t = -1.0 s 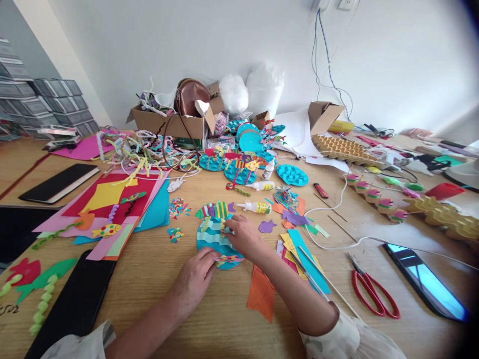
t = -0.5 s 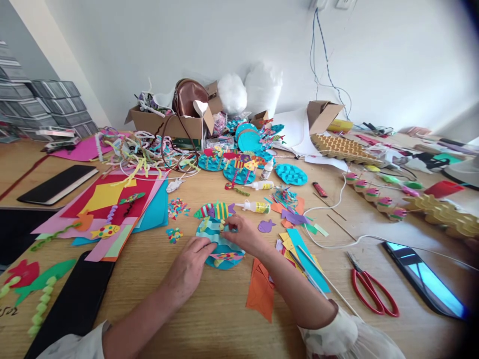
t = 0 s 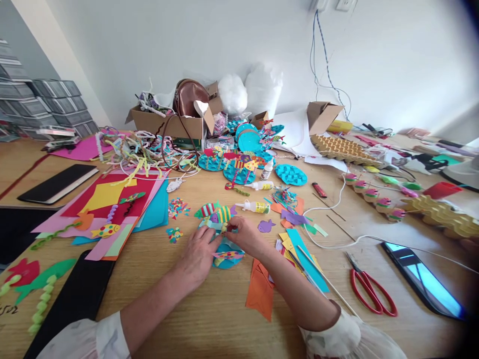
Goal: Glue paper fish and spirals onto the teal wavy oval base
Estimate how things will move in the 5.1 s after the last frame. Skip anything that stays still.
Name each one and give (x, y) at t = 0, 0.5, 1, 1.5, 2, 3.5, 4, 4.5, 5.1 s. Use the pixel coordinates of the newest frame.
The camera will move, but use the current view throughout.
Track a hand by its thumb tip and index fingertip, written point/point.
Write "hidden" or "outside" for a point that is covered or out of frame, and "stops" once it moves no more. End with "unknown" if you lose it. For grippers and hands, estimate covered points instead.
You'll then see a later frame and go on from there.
purple paper fish with yellow stripes on a spiral: (222, 214) (224, 215) (225, 215) (225, 217) (220, 215) (217, 216) (216, 216) (217, 218) (225, 225)
left hand: (216, 246)/(224, 238) (218, 247)/(225, 236) (219, 247)/(225, 237) (217, 245)/(225, 237) (218, 246)/(227, 236) (212, 247)/(225, 239) (210, 238)/(211, 235) (221, 228)/(216, 233) (228, 230)/(227, 230)

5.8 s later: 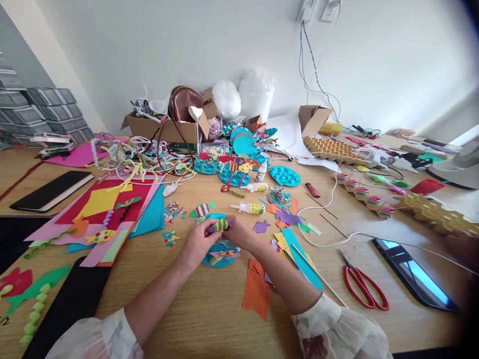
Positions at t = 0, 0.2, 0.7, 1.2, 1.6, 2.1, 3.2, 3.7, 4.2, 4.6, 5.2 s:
purple paper fish with yellow stripes on a spiral: (220, 225) (218, 218) (216, 214) (212, 215) (213, 217) (212, 217) (217, 213) (218, 216) (223, 219) (219, 213) (218, 211)
left hand: (223, 233)/(223, 226) (219, 234)/(219, 224) (216, 235)/(216, 229) (209, 236)/(210, 230) (207, 235)/(208, 232) (206, 236)/(211, 235) (212, 241)/(218, 238) (212, 242)/(219, 239) (213, 242)/(221, 240) (207, 242)/(222, 236) (201, 242)/(214, 236)
right hand: (221, 234)/(220, 236) (220, 235)/(218, 236) (223, 234)/(218, 229) (226, 234)/(221, 229) (230, 235)/(224, 232) (217, 236)/(217, 231) (222, 233)/(220, 233) (223, 233)/(220, 233) (224, 234)/(220, 234) (222, 230)/(220, 230) (221, 230)/(219, 227)

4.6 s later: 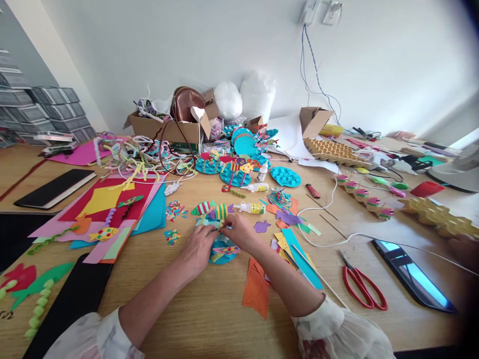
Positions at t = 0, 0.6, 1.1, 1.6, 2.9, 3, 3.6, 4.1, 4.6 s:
left hand: (209, 241)/(223, 235) (202, 240)/(216, 235) (191, 253)/(207, 253) (196, 272)/(212, 265) (204, 269)/(215, 262) (205, 269)/(215, 261) (194, 266)/(215, 262) (195, 268)/(214, 263) (193, 272)/(212, 266)
right hand: (223, 229)/(221, 229) (222, 229)/(220, 226) (231, 229)/(226, 225) (240, 269)/(232, 276) (220, 258)/(216, 263) (220, 258)/(215, 262) (221, 259)/(217, 263) (220, 259)/(216, 258) (232, 273)/(227, 277)

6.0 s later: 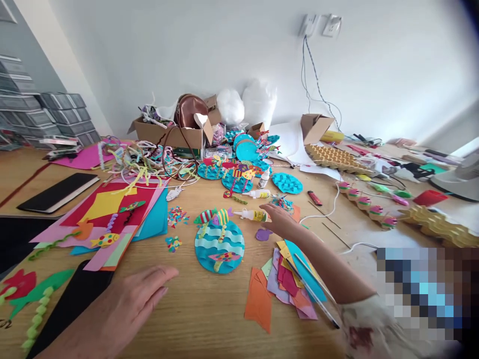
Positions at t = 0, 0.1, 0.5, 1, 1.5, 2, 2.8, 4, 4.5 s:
glue bottle with yellow label: (253, 215) (253, 215) (264, 212) (291, 229) (275, 232) (256, 232) (250, 232) stops
left hand: (168, 284)/(180, 277) (174, 282)/(186, 278) (184, 281)/(194, 279) (183, 262)/(187, 258) (193, 282)/(207, 273) (194, 287)/(210, 274) (197, 287)/(210, 272) (202, 290)/(211, 272) (202, 291)/(212, 273)
right hand: (264, 224)/(259, 208) (261, 223)/(256, 209) (269, 223)/(267, 217) (294, 235)/(294, 229) (274, 233)/(276, 228) (250, 235)/(254, 230) (244, 233)/(249, 233) stops

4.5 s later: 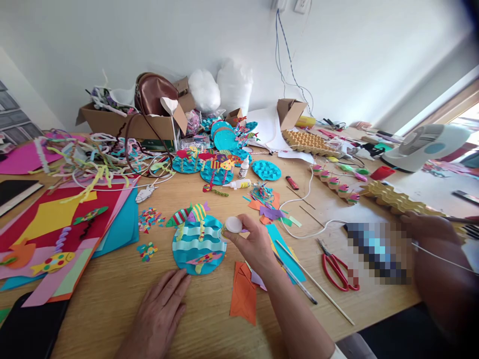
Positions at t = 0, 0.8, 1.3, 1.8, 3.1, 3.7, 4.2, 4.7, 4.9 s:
glue bottle with yellow label: (231, 227) (237, 224) (245, 221) (251, 224) (240, 224) stops
right hand: (224, 231)/(231, 231) (228, 230)/(234, 224) (242, 222)/(246, 218) (259, 217)/(260, 216) (233, 228)/(240, 221) (229, 230)/(236, 225) stops

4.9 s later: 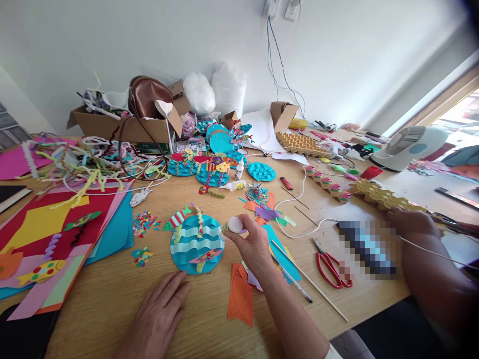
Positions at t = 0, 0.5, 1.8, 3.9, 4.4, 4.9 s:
glue bottle with yellow label: (232, 226) (242, 223) (235, 201) (235, 205) stops
left hand: (177, 301)/(192, 285) (177, 301)/(193, 286) (154, 301)/(178, 279) outside outside outside/(7, 317)
right hand: (225, 230)/(232, 228) (239, 223)/(244, 220) (241, 196)/(244, 198) unknown

